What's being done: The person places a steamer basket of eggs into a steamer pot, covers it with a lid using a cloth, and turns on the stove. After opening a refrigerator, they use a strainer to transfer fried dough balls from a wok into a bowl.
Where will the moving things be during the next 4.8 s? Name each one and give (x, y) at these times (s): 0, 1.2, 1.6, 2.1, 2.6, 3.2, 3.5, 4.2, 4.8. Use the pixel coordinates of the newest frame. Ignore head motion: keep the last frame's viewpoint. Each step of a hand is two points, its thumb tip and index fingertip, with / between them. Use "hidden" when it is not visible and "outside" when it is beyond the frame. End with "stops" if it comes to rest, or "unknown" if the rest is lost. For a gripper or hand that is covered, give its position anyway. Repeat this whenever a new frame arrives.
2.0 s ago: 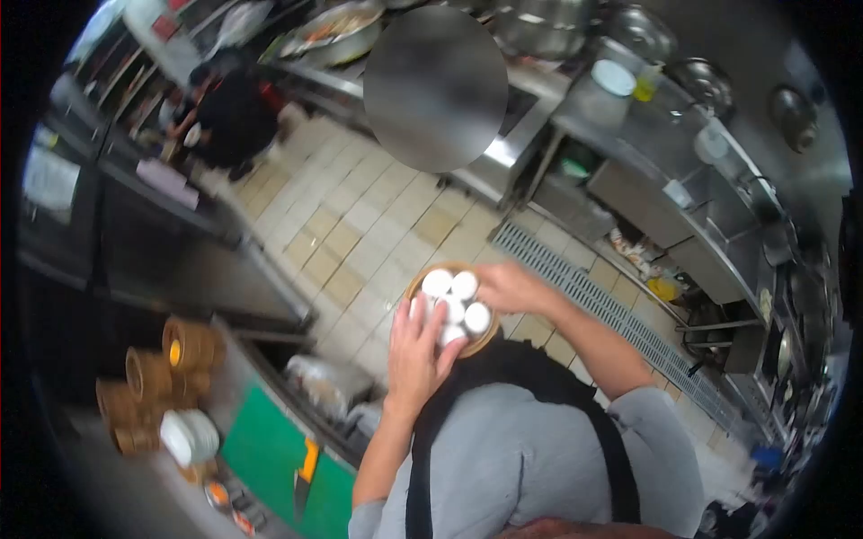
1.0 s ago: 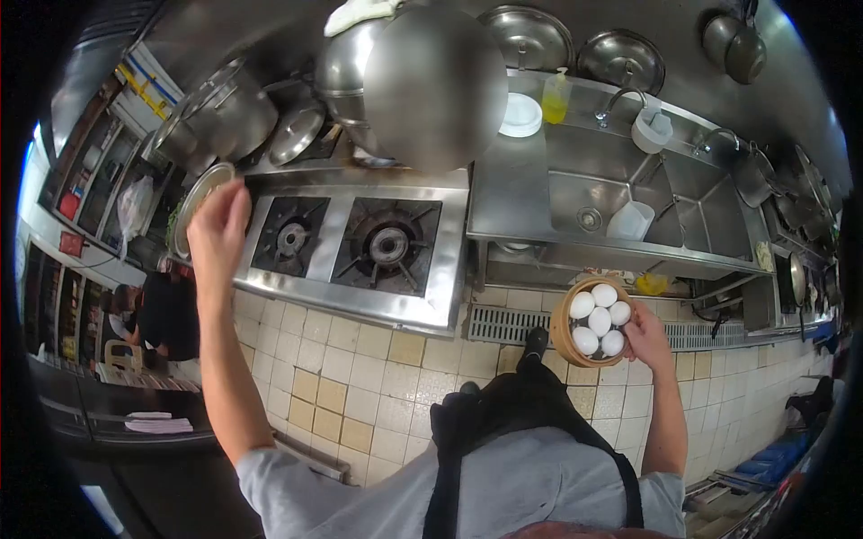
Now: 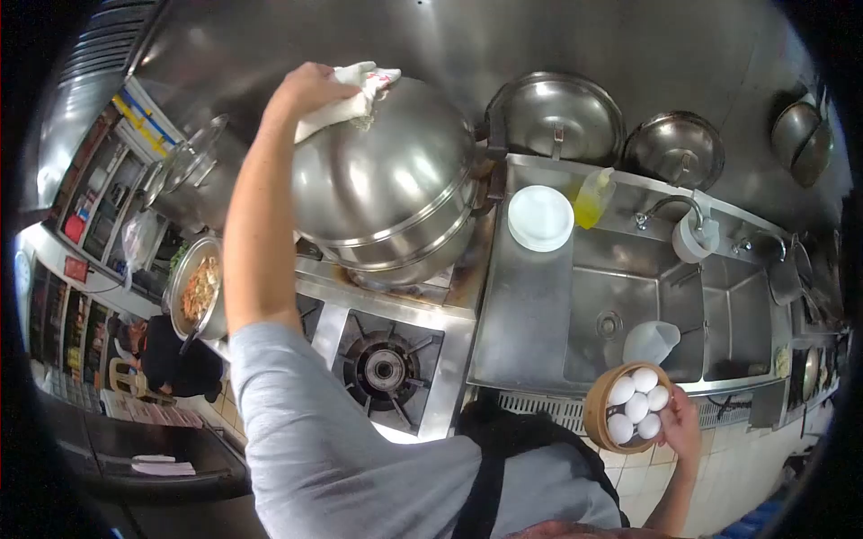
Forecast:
bamboo steamer basket of eggs: (631, 407) (398, 183) (401, 203) (401, 203) hidden hidden hidden hidden hidden
large domed steel steamer lid: (380, 159) (167, 314) (177, 290) (307, 162) (368, 164) (376, 164) (377, 163) (350, 171) (350, 171)
white cloth with red print: (348, 94) (100, 291) (104, 260) (241, 90) (343, 88) (350, 89) (352, 89) (323, 107) (323, 107)
left hand: (355, 94)/(327, 75) (95, 294)/(93, 291) (98, 268)/(93, 259) (232, 88)/(233, 79) (343, 83)/(333, 76) (350, 83)/(341, 78) (351, 84)/(340, 79) (239, 251)/(227, 223) (397, 517)/(392, 515)
right hand: (663, 406)/(662, 388) (386, 156)/(386, 157) (384, 141)/(388, 130) (613, 260)/(611, 250) (639, 381)/(639, 374) (608, 383)/(607, 378) (601, 379)/(600, 374) (559, 363)/(558, 351) (519, 399)/(504, 377)

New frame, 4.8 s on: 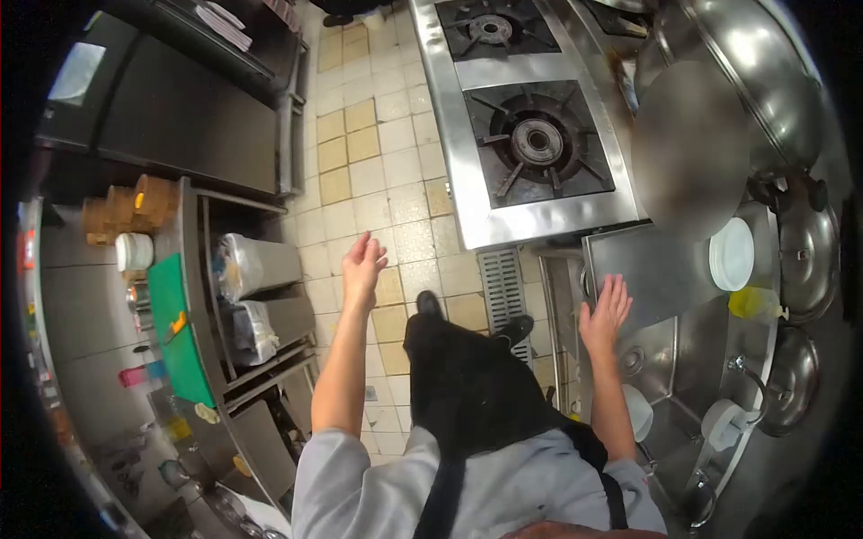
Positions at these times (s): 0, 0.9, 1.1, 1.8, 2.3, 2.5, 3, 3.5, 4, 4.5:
left hand: (376, 241)/(369, 235) (450, 184)/(453, 184) (450, 185)/(454, 184) (449, 185)/(452, 182) (452, 188)/(454, 182) (451, 188)/(453, 181) (450, 188)/(450, 178) (374, 281)/(368, 269) (323, 413)/(327, 405) (317, 425)/(318, 414)

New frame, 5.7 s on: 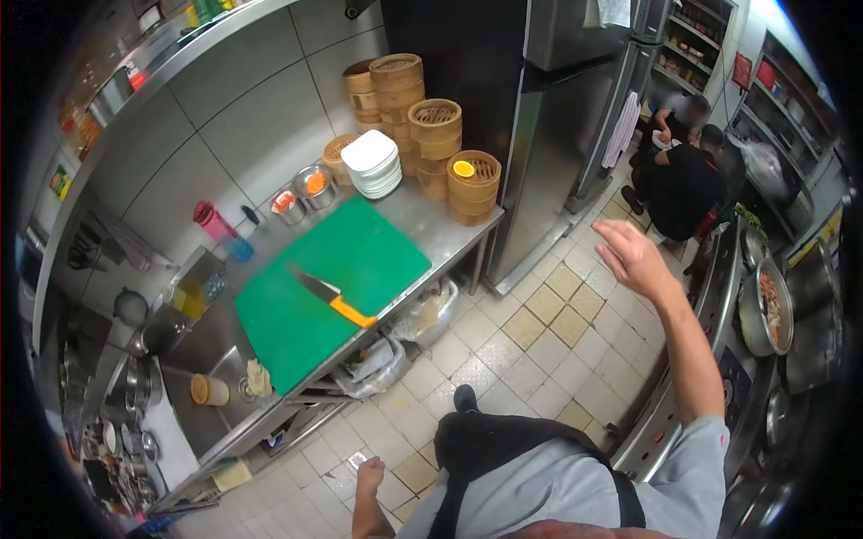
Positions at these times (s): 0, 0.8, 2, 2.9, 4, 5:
refrigerator door: (556, 162) (555, 158) (635, 162) (647, 170) (621, 163) (620, 167)
left hand: (381, 462)/(378, 459) (396, 443)/(393, 440) (567, 133)/(564, 127) (483, 389)/(484, 392) (456, 379)/(458, 381) (492, 414)/(493, 417)
right hand: (603, 249)/(601, 228) (555, 92)/(555, 75) (694, 120)/(687, 136) (711, 123)/(708, 143) (678, 112)/(676, 132) (702, 129)/(698, 146)

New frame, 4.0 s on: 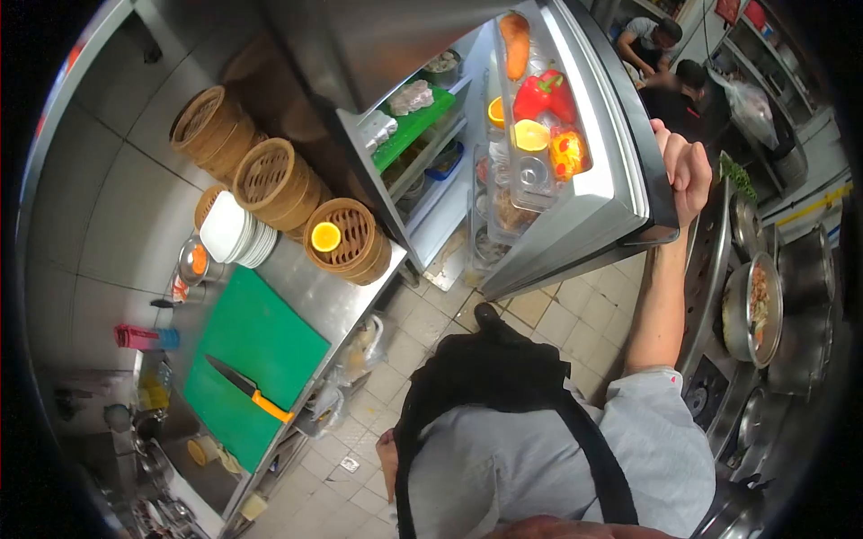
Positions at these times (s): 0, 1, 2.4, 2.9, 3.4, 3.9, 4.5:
refrigerator door: (573, 155) (553, 155) hidden hidden hidden hidden hidden
left hand: (394, 431)/(397, 430) (439, 451)/(442, 451) (542, 488)/(538, 485) (556, 504)/(550, 502) outside (507, 515)/(501, 516) outside
right hand: (698, 143)/(684, 186) (726, 151)/(713, 183) (463, 466)/(477, 457) (449, 538)/(450, 528) (384, 532)/(387, 523) outside outside

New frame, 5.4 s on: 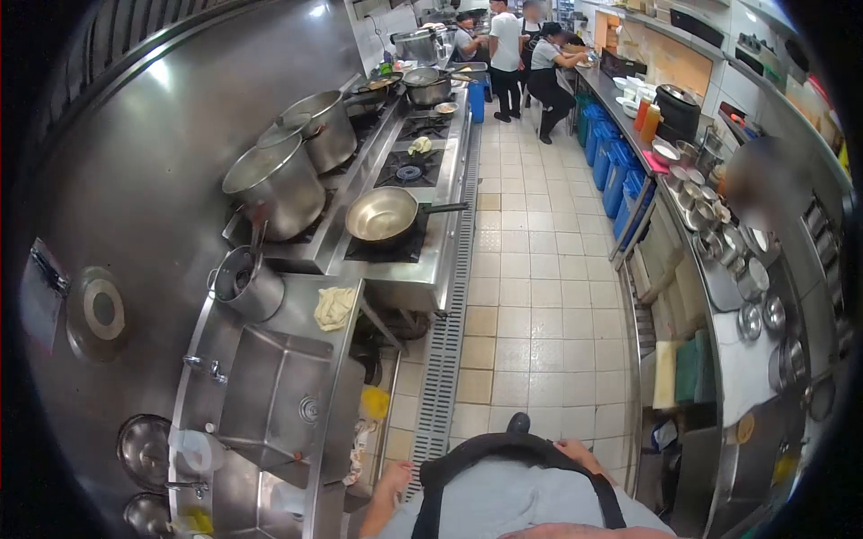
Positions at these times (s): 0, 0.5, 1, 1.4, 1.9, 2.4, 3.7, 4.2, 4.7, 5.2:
left hand: (406, 473)/(413, 467) (468, 374)/(471, 383) (500, 199)/(506, 211) (519, 174)/(530, 181) (526, 133)/(532, 136) (497, 114)/(498, 121) (472, 120)/(470, 134) (477, 150)/(481, 164) (481, 158)/(486, 170) (474, 155)/(476, 166)
right hand: (551, 446)/(554, 448) (569, 350)/(571, 357) (588, 290)/(589, 299) (579, 307)/(578, 316) (589, 232)/(589, 237) (558, 171)/(559, 177) (508, 108)/(507, 111) (480, 81)/(479, 86) (461, 74)/(460, 83) (453, 76)/(451, 83)

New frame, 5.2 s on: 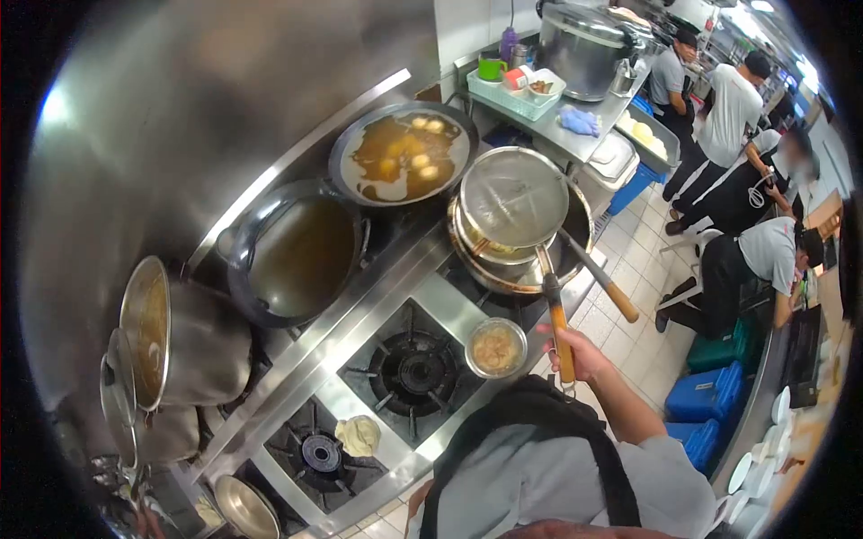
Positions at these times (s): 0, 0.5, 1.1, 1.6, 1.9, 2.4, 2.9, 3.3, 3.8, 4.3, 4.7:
mesh strainer with wooden handle: (514, 197) (513, 199) (523, 175) (456, 109) (431, 114) (427, 124) (412, 132) (415, 100) (370, 141) (410, 118) (448, 103)
left hand: (444, 478)/(444, 475) (440, 467)/(439, 465) (445, 484)/(447, 480) (446, 485)/(449, 481) (444, 490)/(449, 485) (456, 492)/(459, 485) (456, 490)/(460, 484) (448, 486)/(453, 483) (444, 488)/(451, 485) (441, 484)/(445, 483) (439, 485)/(442, 485)
right hand: (560, 329)/(542, 330) (590, 326)/(575, 323) (594, 338)/(582, 329) (536, 262)/(531, 250) (505, 229)/(504, 228) (484, 219)/(482, 219) (473, 222)/(466, 219) (495, 223)/(489, 216) (469, 257)/(464, 249) (502, 226)/(498, 221) (519, 211)/(516, 209)

